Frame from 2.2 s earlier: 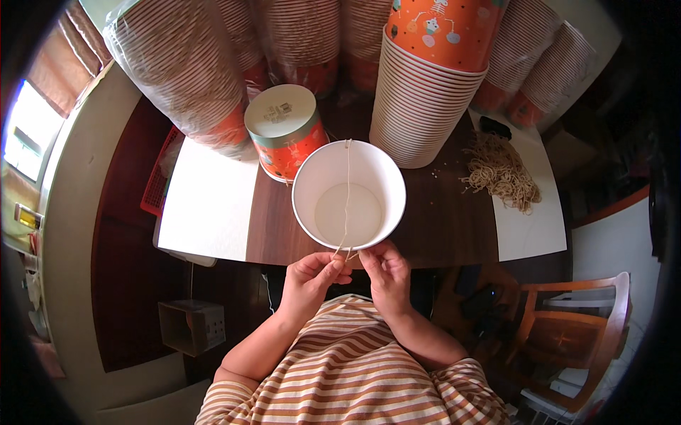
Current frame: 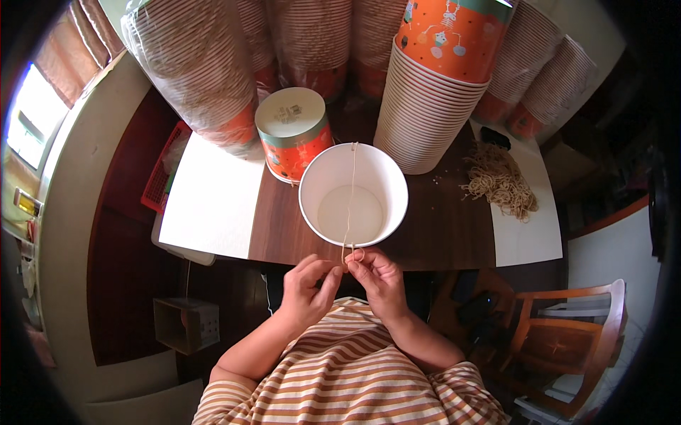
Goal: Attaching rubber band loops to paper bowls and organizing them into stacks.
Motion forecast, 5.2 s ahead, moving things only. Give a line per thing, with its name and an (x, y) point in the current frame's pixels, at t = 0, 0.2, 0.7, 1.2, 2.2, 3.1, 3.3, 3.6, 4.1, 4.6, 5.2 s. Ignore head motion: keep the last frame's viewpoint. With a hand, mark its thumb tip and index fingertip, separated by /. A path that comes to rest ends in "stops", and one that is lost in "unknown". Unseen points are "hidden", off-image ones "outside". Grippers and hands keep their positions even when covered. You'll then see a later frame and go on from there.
orange paper bowl with white inside: (353, 197) (354, 198) (345, 204) (332, 203) (351, 194) (352, 191) (352, 189) (352, 191) (358, 213) (355, 216) (378, 151)
tan string handle: (350, 210) (351, 208) (335, 219) (316, 223) (304, 215) (319, 218) (319, 217) (311, 221) (324, 225) (339, 229) (311, 204)
left hand: (339, 270)/(339, 270) (339, 276)/(352, 265) (338, 286)/(351, 275) (322, 296)/(324, 298) (340, 268)/(340, 261) (343, 272)/(343, 268) (342, 271)/(344, 266) (330, 262)/(328, 253) (305, 201)/(302, 182) (299, 208)/(291, 187) (317, 232)/(314, 233)
right hand: (352, 265)/(350, 258) (352, 267)/(347, 265) (361, 257)/(355, 260) (362, 251)/(354, 256) (346, 258)/(345, 254) (353, 243)/(346, 247) (354, 241)/(346, 247) (360, 247)/(353, 253) (406, 205)/(394, 204) (420, 213)/(423, 204) (422, 209)/(434, 199)

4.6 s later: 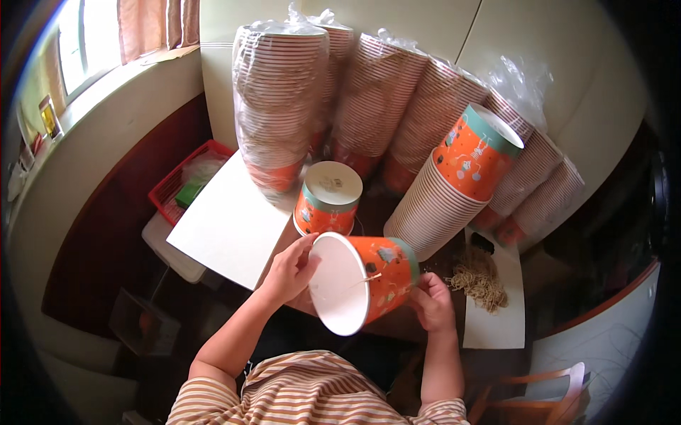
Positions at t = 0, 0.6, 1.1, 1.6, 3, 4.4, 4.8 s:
orange paper bowl with white inside: (364, 279) (398, 234) (394, 235) (388, 237) (366, 249) (416, 182) (343, 179)
tan string handle: (347, 287) (337, 260) (354, 250) (370, 253) hidden hidden hidden
left hand: (318, 261)/(316, 242) (333, 284)/(330, 284) (345, 268)/(346, 243) (363, 297)/(363, 283) (308, 239)/(321, 231) (287, 227)/(292, 216) (299, 227)/(296, 207)
right hand: (413, 288)/(416, 282) (418, 284)/(428, 279) (414, 282)/(425, 283) (403, 287)/(413, 287) (402, 279)/(392, 271) (449, 226)/(454, 222) (375, 191)/(376, 180)

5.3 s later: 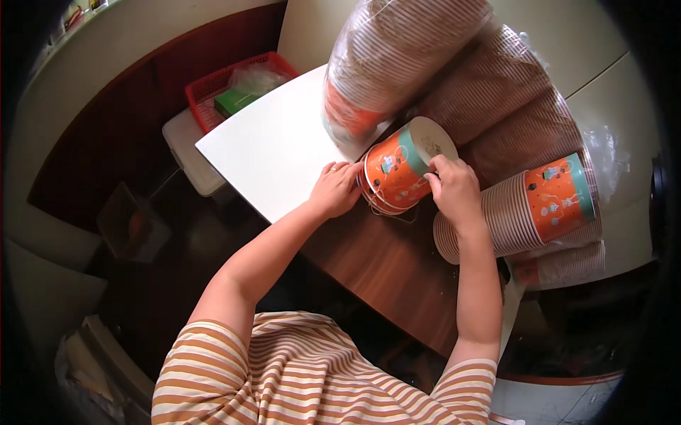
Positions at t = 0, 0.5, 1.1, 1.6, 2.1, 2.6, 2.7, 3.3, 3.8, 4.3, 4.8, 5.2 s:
right hand: (429, 175)/(435, 168) (431, 181)/(436, 174) (429, 183)/(436, 177) (433, 184)/(437, 177) (432, 185)/(436, 180) (434, 190)/(441, 179) (434, 204)/(439, 199) (384, 227)/(393, 219) (429, 210)/(440, 202) (416, 192)/(434, 171) (548, 219)/(568, 213) (578, 187)/(582, 190)

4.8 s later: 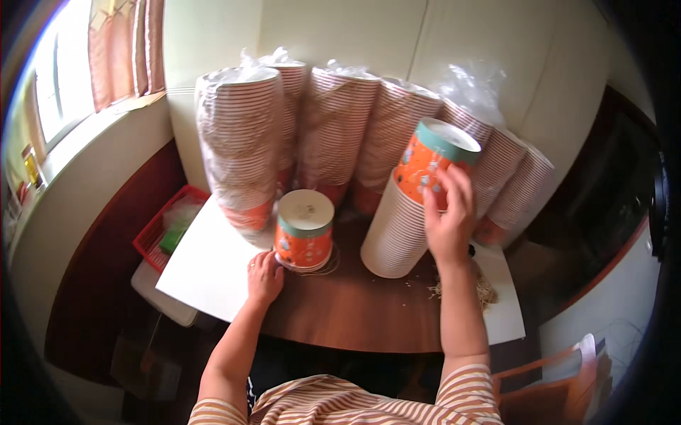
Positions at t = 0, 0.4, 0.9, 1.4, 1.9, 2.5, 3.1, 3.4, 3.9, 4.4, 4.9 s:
orange paper bowl with white inside: (434, 163) (432, 160) (522, 79) (385, 289) (342, 300) (360, 300) stops
tan string handle: hidden hidden hidden hidden hidden (462, 273) (509, 226) (521, 215) (521, 214) (535, 165) (463, 248)
left hand: (278, 269)/(273, 252) (277, 268)/(274, 254) (277, 269)/(275, 256) (348, 284)/(346, 260) (339, 263)/(336, 260) (322, 275)/(322, 264) (290, 319)/(292, 316) (293, 329)/(300, 325) (323, 355)/(334, 350) (314, 352)/(326, 351) (355, 358)/(361, 353)
right hand: (424, 192)/(438, 172) (446, 140)/(453, 139) (566, 109)/(565, 111) (412, 316)/(401, 303) (410, 314)/(408, 314) (461, 269)/(462, 271) (541, 172)/(540, 178) (551, 166)/(549, 171) (561, 163)/(559, 166) (571, 150)/(569, 153) (491, 253)/(487, 258)

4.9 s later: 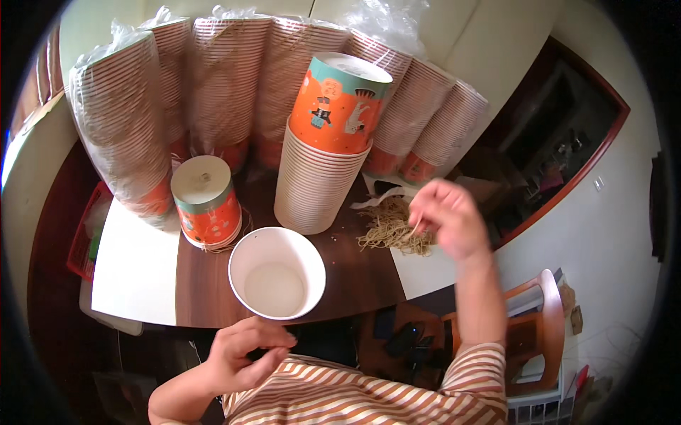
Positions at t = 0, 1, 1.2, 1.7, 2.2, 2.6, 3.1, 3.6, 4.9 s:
tan string handle: (383, 197) (319, 316) (317, 338) (312, 332) (303, 322) (298, 324) (303, 319) (258, 250) (244, 250)
left hand: (283, 349)/(288, 343) (317, 324)/(317, 320) (307, 324)/(305, 322) (301, 322)/(306, 320) (304, 340)/(304, 329) (292, 357)/(300, 347) (254, 259)/(249, 242) (239, 255)/(243, 257) (237, 257)/(240, 255)
right hand: (420, 199)/(416, 205) (325, 330)/(318, 295) (314, 322)/(310, 311) (311, 318)/(311, 312) (314, 327)/(312, 322) (313, 342)/(312, 335) (294, 280)/(293, 280) (262, 249)/(264, 250) (249, 254)/(251, 251)

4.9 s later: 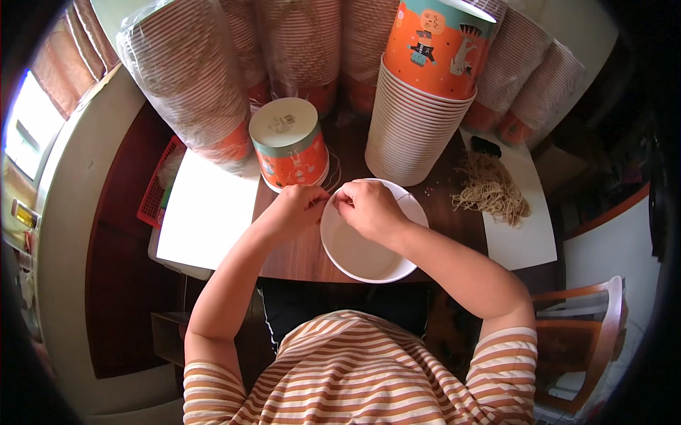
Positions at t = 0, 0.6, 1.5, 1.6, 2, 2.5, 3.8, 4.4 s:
orange paper bowl with white inside: (372, 234) (373, 240) (385, 218) (379, 212) (370, 209) (353, 211) (340, 204) (341, 204)
tan string handle: (333, 198) (338, 282) (342, 261) (342, 261) (346, 263) (345, 269) (337, 260) (337, 258)
left hand: (324, 205)/(328, 203) (302, 252)/(305, 254) (331, 284)/(334, 274) (332, 284)/(335, 274) (332, 284)/(337, 263) (341, 274)/(344, 262) (334, 270)/(334, 271) (332, 273)/(332, 263)
right hand: (338, 203)/(340, 200) (347, 327)/(342, 320) (344, 282)/(346, 278) (340, 278)/(341, 275) (345, 278)/(346, 277) (345, 282)/(346, 280) (346, 262)/(339, 260) (346, 263)/(337, 261)

